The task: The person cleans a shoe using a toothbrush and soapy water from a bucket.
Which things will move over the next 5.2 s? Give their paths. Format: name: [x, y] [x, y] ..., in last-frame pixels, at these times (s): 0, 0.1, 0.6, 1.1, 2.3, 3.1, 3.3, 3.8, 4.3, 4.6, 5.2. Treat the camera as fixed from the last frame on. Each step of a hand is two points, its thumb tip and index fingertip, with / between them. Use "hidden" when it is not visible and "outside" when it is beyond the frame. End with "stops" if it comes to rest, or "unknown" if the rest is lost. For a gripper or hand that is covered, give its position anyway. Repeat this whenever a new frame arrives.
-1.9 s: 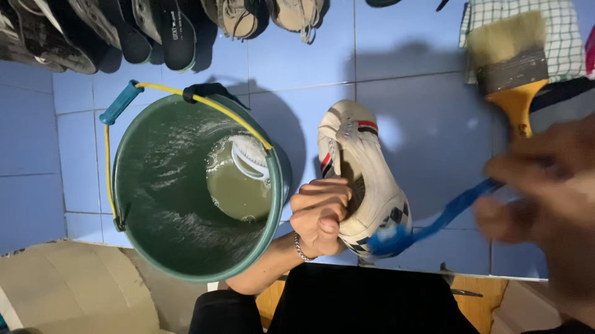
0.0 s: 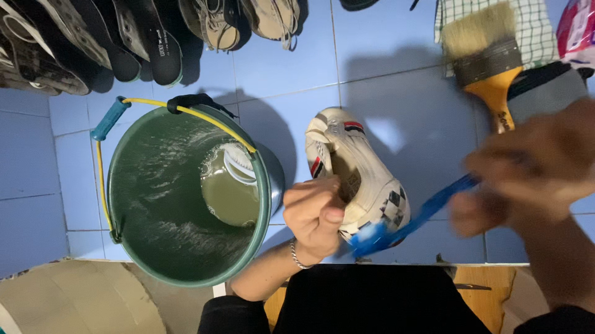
white sneaker with checkered heel: [358, 178] [358, 179] [387, 162] [406, 133] [409, 110] [416, 93] [410, 86] [402, 80] [403, 93] [404, 93] [402, 81]
blue toothbrush: [437, 202] [435, 205] [427, 126] [468, 67] [504, 60] [516, 68] [488, 84] [541, 43] [472, 94] [474, 89] [479, 126]
left hand: [336, 210]/[330, 222] [341, 206]/[325, 217] [359, 125]/[345, 164] [383, 61]/[358, 117] [391, 59]/[342, 102] [392, 58]/[344, 101] [381, 44]/[329, 93] [376, 40]/[329, 91] [380, 47]/[335, 92] [379, 48]/[332, 92] [373, 42]/[326, 88]
right hand: [462, 201]/[485, 156] [468, 207]/[487, 173] [464, 93]/[484, 69] outside/[561, 14] outside/[578, 2] outside/[590, 25] [530, 47]/[560, 33] outside [526, 25]/[564, 43] [513, 45]/[559, 40] [537, 95]/[551, 89]

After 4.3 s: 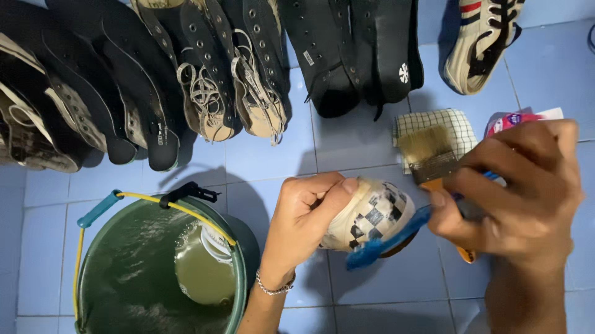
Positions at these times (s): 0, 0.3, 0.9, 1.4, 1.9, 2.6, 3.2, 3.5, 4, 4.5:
white sneaker with checkered heel: [372, 217] [372, 218] [371, 209] [365, 192] [368, 195] [367, 197] [370, 199] [376, 209] [382, 238] [358, 235]
blue toothbrush: [423, 216] [424, 213] [434, 225] [448, 200] [428, 209] [457, 177] [446, 186] [445, 203] [433, 218] [432, 174]
left hand: [352, 180]/[319, 211] [352, 182]/[317, 211] [347, 177]/[312, 207] [338, 165]/[315, 201] [340, 167]/[330, 200] [342, 169]/[326, 204] [348, 175]/[341, 204] [356, 182]/[327, 213] [375, 201]/[336, 229] [348, 186]/[312, 214]
right hand: [452, 176]/[479, 188] [445, 191]/[476, 183] [472, 205]/[481, 202] [457, 192]/[464, 200] [451, 172]/[475, 185] [485, 161]/[498, 165] [462, 178]/[477, 168] [475, 196]/[473, 188] [459, 189]/[483, 180] [453, 150]/[452, 156]

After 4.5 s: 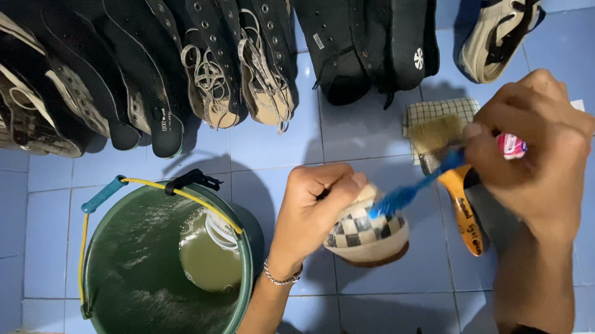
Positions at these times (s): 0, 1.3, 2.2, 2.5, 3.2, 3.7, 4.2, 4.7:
white sneaker with checkered heel: [368, 227] [350, 209] [359, 209] [363, 209] [378, 220] [377, 211] [376, 190] [376, 171]
blue toothbrush: [446, 166] [428, 167] [434, 167] [435, 172] [447, 186] [425, 211] [448, 195] [433, 176]
left hand: [359, 177]/[321, 204] [327, 178]/[298, 217] [346, 175]/[311, 214] [350, 168]/[318, 207] [379, 177]/[341, 214] [367, 171]/[332, 209] [360, 167]/[355, 191] [358, 162]/[355, 179]
right hand: [470, 140]/[469, 147] [451, 121]/[456, 148] [465, 128]/[474, 150] [473, 133]/[480, 156] [482, 152]/[494, 174] [461, 159]/[481, 188] [490, 169]/[492, 170] [461, 132]/[483, 151]

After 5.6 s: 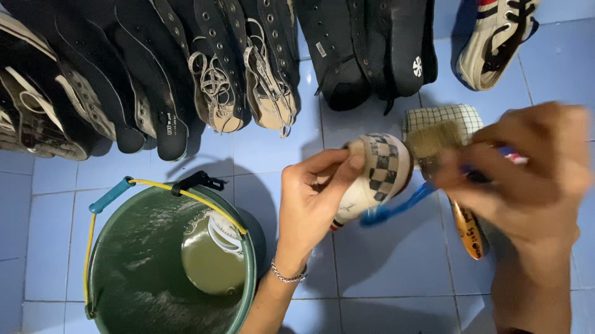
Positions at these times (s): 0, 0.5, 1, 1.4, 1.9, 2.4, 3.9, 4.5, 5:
white sneaker with checkered heel: [372, 176] [373, 177] [382, 180] [378, 176] [384, 181] [381, 176] [389, 183] [385, 184] [377, 178]
blue toothbrush: [430, 187] [438, 184] [439, 185] [445, 179] [431, 186] [450, 174] [431, 186] [430, 182] [449, 175]
left hand: [357, 159]/[361, 169] [359, 157]/[361, 170] [368, 160]/[371, 173] [366, 157]/[370, 168] [372, 163]/[374, 176] [369, 159]/[371, 177] [379, 167]/[379, 180] [374, 162]/[371, 184] [363, 156]/[365, 176]
right hand: [454, 142]/[477, 167] [468, 131]/[489, 160] [466, 129]/[492, 158] [463, 129]/[491, 155] [453, 132]/[477, 157] [472, 121]/[493, 149] [447, 130]/[479, 163] [451, 125]/[477, 158] [471, 122]/[496, 152]

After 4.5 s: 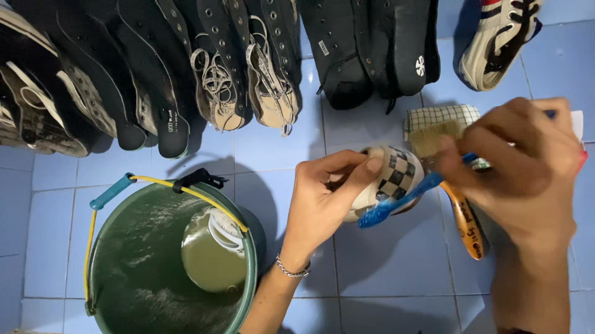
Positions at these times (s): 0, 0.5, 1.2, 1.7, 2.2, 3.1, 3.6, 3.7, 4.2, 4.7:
blue toothbrush: [431, 181] [451, 173] [433, 187] [452, 175] [432, 178] [426, 182] [441, 175] [431, 178] [441, 174] [429, 181]
left hand: [375, 160]/[372, 182] [365, 154]/[366, 174] [363, 155]/[362, 176] [364, 156]/[363, 177] [371, 158]/[367, 180] stops
right hand: [453, 124]/[478, 157] [474, 120]/[498, 151] [451, 129]/[490, 164] [469, 125]/[494, 150] [445, 126]/[479, 157] [443, 129]/[471, 156] [449, 122]/[485, 153] [448, 120]/[479, 152] [454, 120]/[482, 149] [449, 124]/[482, 155]

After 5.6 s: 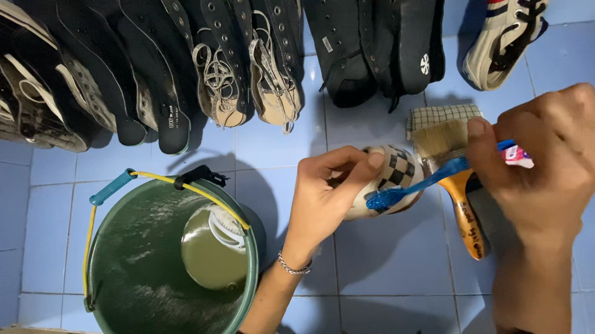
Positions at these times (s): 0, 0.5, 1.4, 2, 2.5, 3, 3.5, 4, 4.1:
blue toothbrush: [450, 168] [434, 175] [428, 180] [437, 175] [441, 171] [431, 181] [451, 158] [427, 179] [453, 166]
left hand: [378, 157]/[371, 184] [378, 157]/[371, 184] [378, 157]/[370, 183] [379, 155]/[373, 184] [378, 156]/[369, 184] [378, 157]/[370, 183] [373, 152]/[362, 183] stops
right hand: [464, 117]/[490, 147] [451, 122]/[480, 151] [444, 123]/[474, 156] [456, 121]/[485, 151] [456, 118]/[482, 150] [449, 123]/[478, 153] [468, 104]/[487, 133] [439, 125]/[470, 151] [465, 113]/[493, 137]

